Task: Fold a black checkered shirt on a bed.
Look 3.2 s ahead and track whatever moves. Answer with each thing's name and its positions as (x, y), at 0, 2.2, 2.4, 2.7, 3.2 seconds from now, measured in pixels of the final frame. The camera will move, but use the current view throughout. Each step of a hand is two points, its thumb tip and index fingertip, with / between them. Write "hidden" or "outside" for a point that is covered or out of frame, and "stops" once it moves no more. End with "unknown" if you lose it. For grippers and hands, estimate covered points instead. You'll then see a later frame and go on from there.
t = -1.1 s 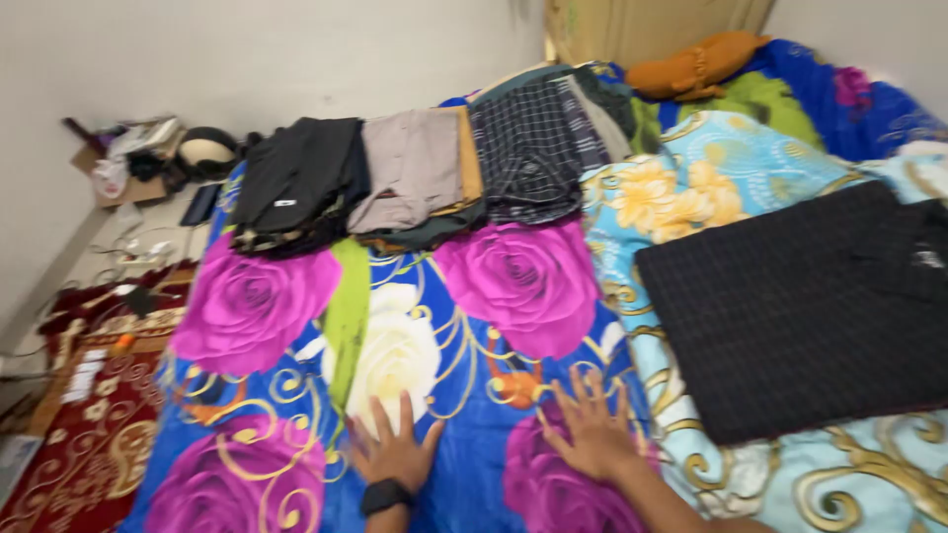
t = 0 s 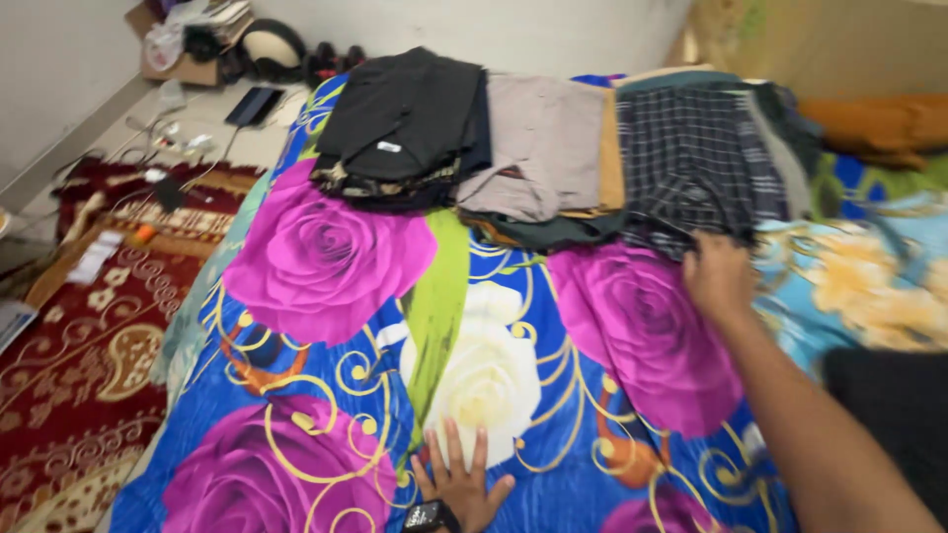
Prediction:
black checkered shirt: (684, 170) outside outside outside outside
left hand: (512, 481)/(480, 430) outside outside outside outside

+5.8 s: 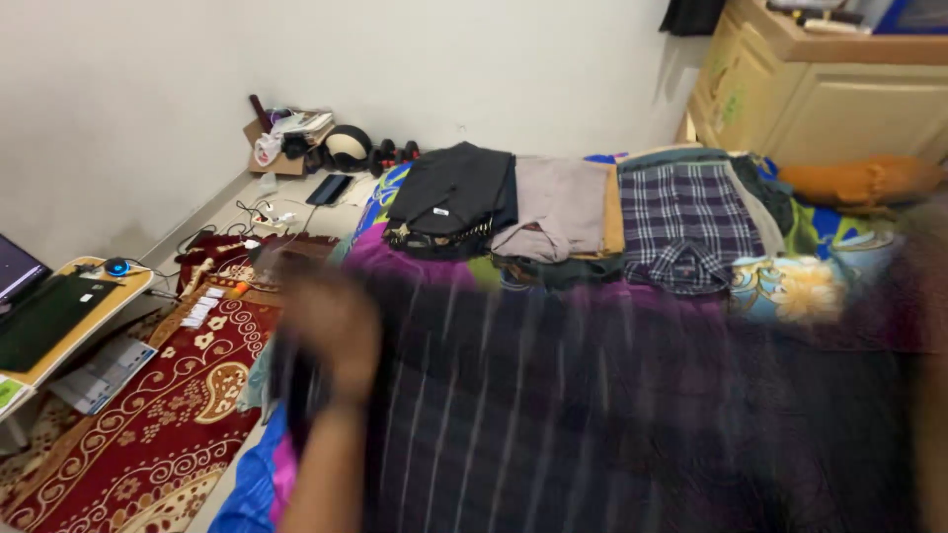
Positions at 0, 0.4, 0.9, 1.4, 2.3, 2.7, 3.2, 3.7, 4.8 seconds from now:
black checkered shirt: (607, 407) (574, 326) (582, 331) (581, 329) (562, 441) (552, 449) (543, 420) stops
left hand: (366, 225)/(300, 204) (439, 402)/(445, 351) (415, 394)/(427, 361) (401, 387)/(409, 373) (336, 511)/(349, 506) (406, 438)/(402, 424) (406, 355)/(388, 347) (400, 328)/(383, 325) (393, 315)/(387, 326)
right hand: (886, 107)/(887, 118) (716, 407)/(733, 358) (700, 511)/(681, 448) (732, 478)/(720, 455) outside (661, 503)/(660, 482) (646, 401)/(663, 384) (645, 405)/(662, 388) (633, 395)/(649, 375)

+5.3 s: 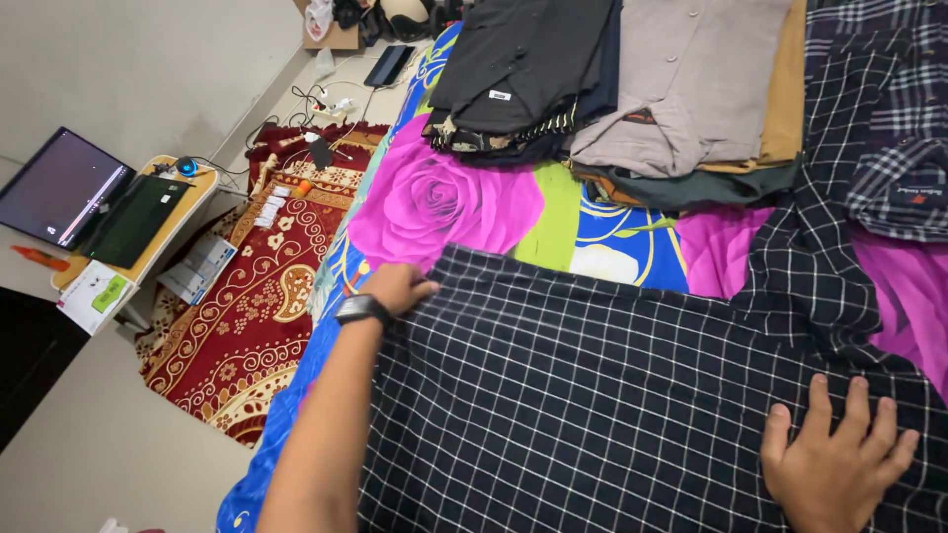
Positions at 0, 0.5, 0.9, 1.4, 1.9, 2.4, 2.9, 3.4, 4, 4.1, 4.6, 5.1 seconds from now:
left hand: (437, 280)/(426, 269) (415, 313)/(406, 300) (404, 283)/(399, 264) (585, 327)/(585, 278) (551, 303)/(552, 270) (498, 307)/(485, 265) (505, 309)/(488, 269) stops

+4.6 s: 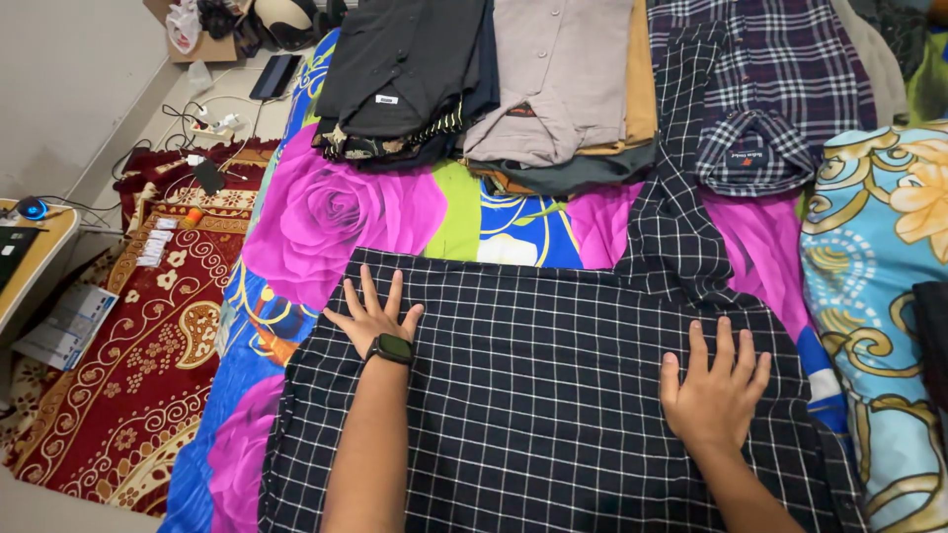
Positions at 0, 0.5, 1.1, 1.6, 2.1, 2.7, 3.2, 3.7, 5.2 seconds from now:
right hand: (670, 357)/(697, 325) (670, 356)/(697, 325) (671, 357)/(697, 325) (671, 355)/(697, 324) (672, 353)/(698, 325) (674, 350)/(700, 328) (381, 332)/(394, 280) (567, 319)/(581, 276) (633, 368)/(650, 323)

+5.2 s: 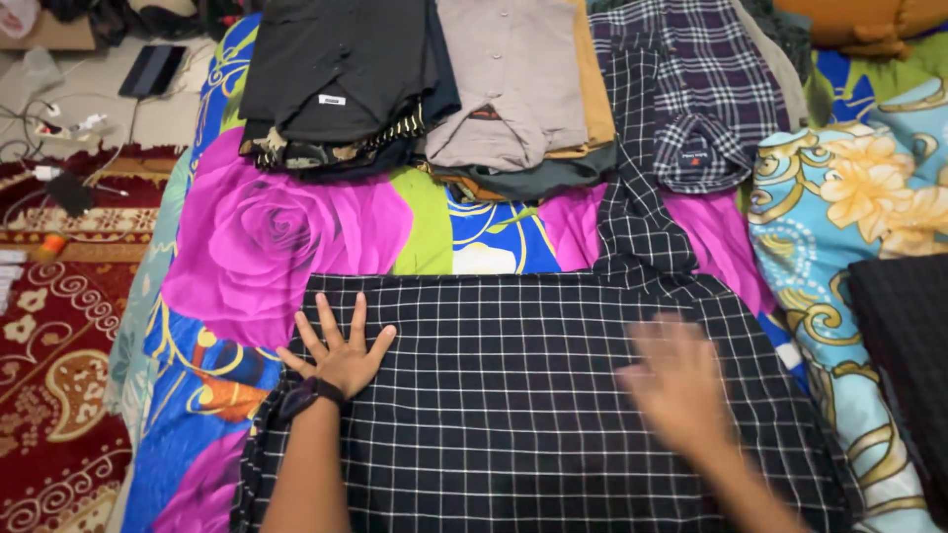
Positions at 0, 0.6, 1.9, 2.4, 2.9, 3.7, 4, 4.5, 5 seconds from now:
left hand: (395, 331)/(359, 295) (470, 327)/(427, 287) (318, 424)/(289, 387) (304, 439)/(267, 405) (302, 428)/(268, 396) (303, 419)/(269, 392) (306, 418)/(272, 391) (315, 429)/(282, 396) (605, 340)/(609, 303)
right hand: (623, 373)/(634, 328) (701, 372)/(729, 332) (690, 367)/(716, 340) (690, 371)/(716, 331) (508, 450)/(507, 399) (547, 465)/(541, 413) (704, 421)/(735, 374) (658, 359)/(684, 321) (652, 353)/(674, 322)

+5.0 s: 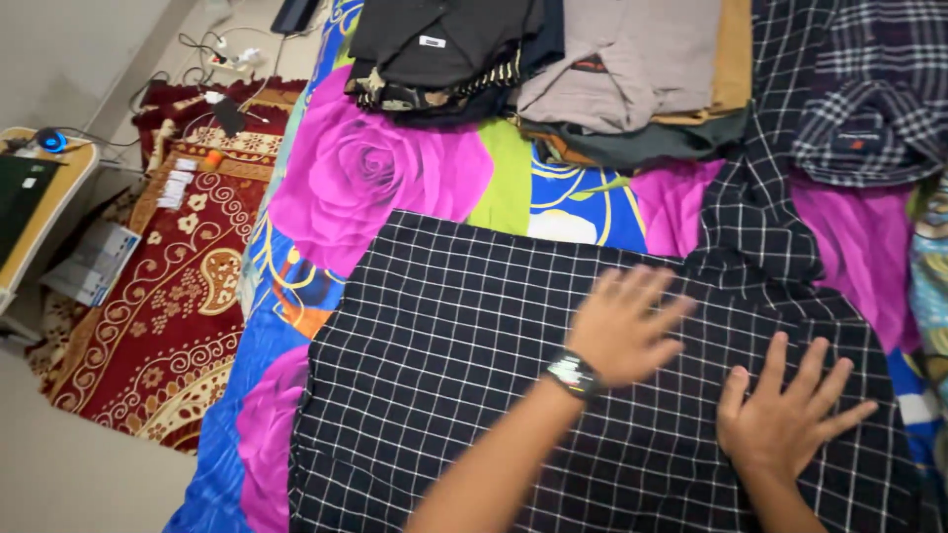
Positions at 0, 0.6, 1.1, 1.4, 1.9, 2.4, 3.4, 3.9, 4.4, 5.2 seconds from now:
black checkered shirt: (600, 392) (600, 392) (600, 392) (600, 392) (600, 392) (600, 392) (600, 392) (600, 392) (592, 382) (598, 426)
left hand: (676, 345)/(690, 303) (585, 355)/(595, 306) (437, 269)/(411, 232) (535, 295)/(535, 249) (437, 259)/(423, 217) (437, 255)/(426, 214) (402, 325)/(384, 287) (416, 374)/(418, 324) (464, 247)/(483, 212) (382, 374)/(398, 355)
right hand: (736, 371)/(777, 341) (738, 375)/(777, 344) (740, 377)/(780, 344) (740, 374)/(780, 345) (729, 365)/(782, 338) (592, 306)/(596, 269) (847, 441)/(872, 389) (820, 495)/(855, 428) (794, 282)/(855, 239) (771, 456)/(783, 437)

